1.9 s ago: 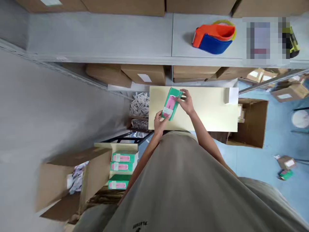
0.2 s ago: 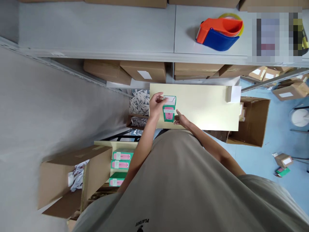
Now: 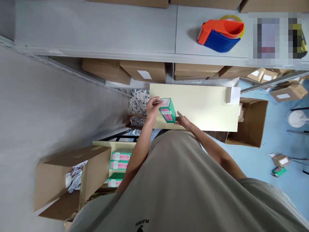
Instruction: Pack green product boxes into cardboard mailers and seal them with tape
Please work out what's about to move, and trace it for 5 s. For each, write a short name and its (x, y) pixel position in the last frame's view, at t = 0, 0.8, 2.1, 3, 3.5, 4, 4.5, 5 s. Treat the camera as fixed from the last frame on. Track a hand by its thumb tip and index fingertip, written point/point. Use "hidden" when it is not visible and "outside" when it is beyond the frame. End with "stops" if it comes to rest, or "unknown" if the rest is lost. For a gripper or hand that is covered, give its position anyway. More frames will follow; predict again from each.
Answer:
green and pink product box: (168, 110) (157, 101) stops
brown cardboard mailer box: hidden hidden outside outside outside (86, 203) (189, 116) (199, 113)
left hand: (164, 101)/(158, 97) (155, 108)/(153, 107) (129, 207)/(128, 205) outside outside (117, 200)/(118, 206) (163, 128)/(160, 127) (171, 113)/(168, 111)
right hand: (177, 110)/(174, 119) (157, 95)/(160, 89) (145, 176)/(146, 170) (130, 228)/(132, 217) (131, 224)/(132, 212) (167, 164)/(169, 149) (212, 111)/(216, 98) (212, 115)/(211, 110)

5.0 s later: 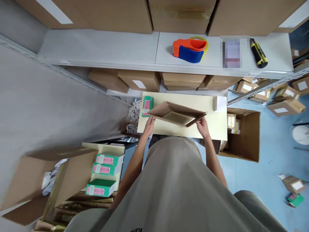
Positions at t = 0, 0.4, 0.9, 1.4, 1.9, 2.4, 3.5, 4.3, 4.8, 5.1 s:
orange and blue tape dispenser: (190, 50) (190, 50) (190, 50) (190, 50) (190, 50) (190, 50) (188, 50) (173, 111) (172, 123) (173, 121)
left hand: (155, 116)/(152, 115) (158, 112)/(157, 111) (162, 114)/(157, 109) (166, 113)/(159, 98) (161, 112)/(159, 108) unknown
right hand: (195, 119)/(195, 115) (197, 115)/(193, 111) (191, 113)/(194, 107) (190, 115)/(199, 104) (191, 111)/(192, 108) (189, 113)/(185, 114) (184, 57)/(189, 46) (170, 116)/(170, 118) (171, 128)/(173, 125) (172, 125)/(174, 123)

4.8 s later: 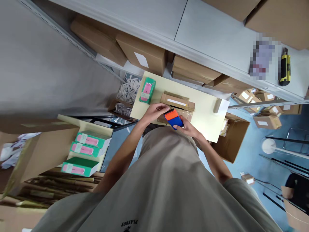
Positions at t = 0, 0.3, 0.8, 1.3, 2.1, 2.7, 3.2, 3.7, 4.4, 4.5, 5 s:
orange and blue tape dispenser: (174, 119) (176, 118) (188, 112) (186, 110) (186, 110) (220, 124) (203, 119) (196, 115) (225, 31) (220, 34) (223, 40)
left hand: (170, 108)/(169, 108) (170, 108)/(169, 108) (154, 99)/(153, 101) (157, 100)/(156, 102) (164, 104)/(161, 104) (167, 104)/(163, 104) (164, 103)/(161, 104) (161, 101)/(160, 99) (212, 77)/(238, 48) (206, 81)/(221, 60) (160, 108)/(156, 103)
right hand: (173, 126)/(174, 121) (175, 123)/(176, 119) (185, 114)/(191, 116) (180, 110)/(187, 113) (180, 113)/(188, 114) (211, 127)/(221, 129) (198, 119)/(202, 120) (196, 115)/(198, 120) (226, 43)/(234, 26) (221, 43)/(227, 28) (187, 108)/(191, 106)

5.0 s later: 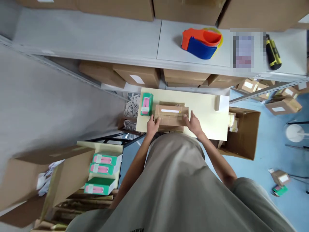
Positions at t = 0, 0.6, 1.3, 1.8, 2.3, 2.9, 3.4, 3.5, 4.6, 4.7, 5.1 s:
brown cardboard mailer box: (171, 116) (173, 117) (176, 112) (176, 108) (176, 112) (166, 120) (95, 167) (81, 183) (59, 209) (62, 207) (65, 206)
left hand: (160, 117)/(156, 113) (160, 113)/(156, 120) (160, 119)/(160, 115) (155, 108)/(158, 106) (166, 118)/(158, 110) unknown
right hand: (185, 113)/(189, 109) (187, 114)/(185, 115) (194, 121)/(191, 119) (200, 109)/(193, 109) (184, 117)/(191, 113) (184, 118)/(184, 122) (108, 147)/(124, 145) (91, 160)/(110, 155) (33, 197)/(28, 192) (39, 195)/(35, 192) (71, 180)/(72, 179)

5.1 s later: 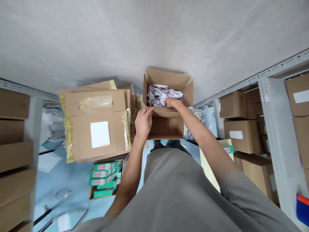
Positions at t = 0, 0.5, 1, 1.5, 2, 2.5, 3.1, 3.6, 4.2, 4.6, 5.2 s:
brown cardboard mailer box: (165, 124) (165, 123) (166, 124) (166, 125) (166, 125) (166, 125) (166, 125) (165, 125) (167, 126) (206, 147) (244, 187)
clear plastic wrap sheet: hidden hidden (172, 99) (172, 122) (170, 121) (170, 123) (168, 127) (166, 126) (168, 129) (205, 151) (242, 188)
left hand: (151, 113)/(155, 107) (151, 112)/(155, 107) (152, 113)/(154, 106) (156, 126)/(145, 107) unknown
right hand: (167, 109)/(166, 108) (166, 103)/(167, 105) (186, 107)/(181, 108) (185, 129)/(181, 127) (185, 128)/(183, 129) (185, 128)/(184, 125) (181, 126)/(180, 115) (176, 123)/(175, 124) (186, 131)/(187, 135) (220, 160)/(222, 166) (247, 205)/(244, 209)

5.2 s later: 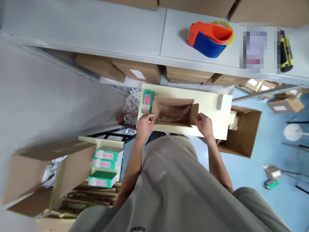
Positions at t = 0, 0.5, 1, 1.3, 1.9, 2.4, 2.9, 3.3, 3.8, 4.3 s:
green and pink product box: (148, 101) (147, 100) (145, 102) (152, 94) (179, 112) (178, 112) (176, 113) (172, 118) (116, 157) (72, 207)
brown cardboard mailer box: (174, 112) (177, 107) (178, 108) (179, 110) (178, 107) (178, 107) (179, 109) (174, 112) (112, 150) (61, 204)
clear plastic wrap sheet: (174, 115) (177, 110) (177, 110) (177, 112) hidden hidden hidden hidden hidden hidden
left hand: (152, 119)/(156, 117) (151, 107)/(140, 99) (147, 111)/(143, 109) (150, 114)/(144, 102) (164, 117)/(171, 108) (166, 114)/(172, 107) (159, 112)/(156, 110) (153, 120)/(153, 121) (100, 174)/(102, 174) outside/(66, 229)
right hand: (193, 116)/(196, 121) (194, 110)/(194, 108) (182, 116)/(179, 114) (182, 119)/(181, 115) (188, 119)/(191, 105) (187, 117)/(187, 109) (198, 113)/(200, 115) (195, 114)/(194, 116) (131, 138)/(136, 136) (71, 181)/(78, 176)

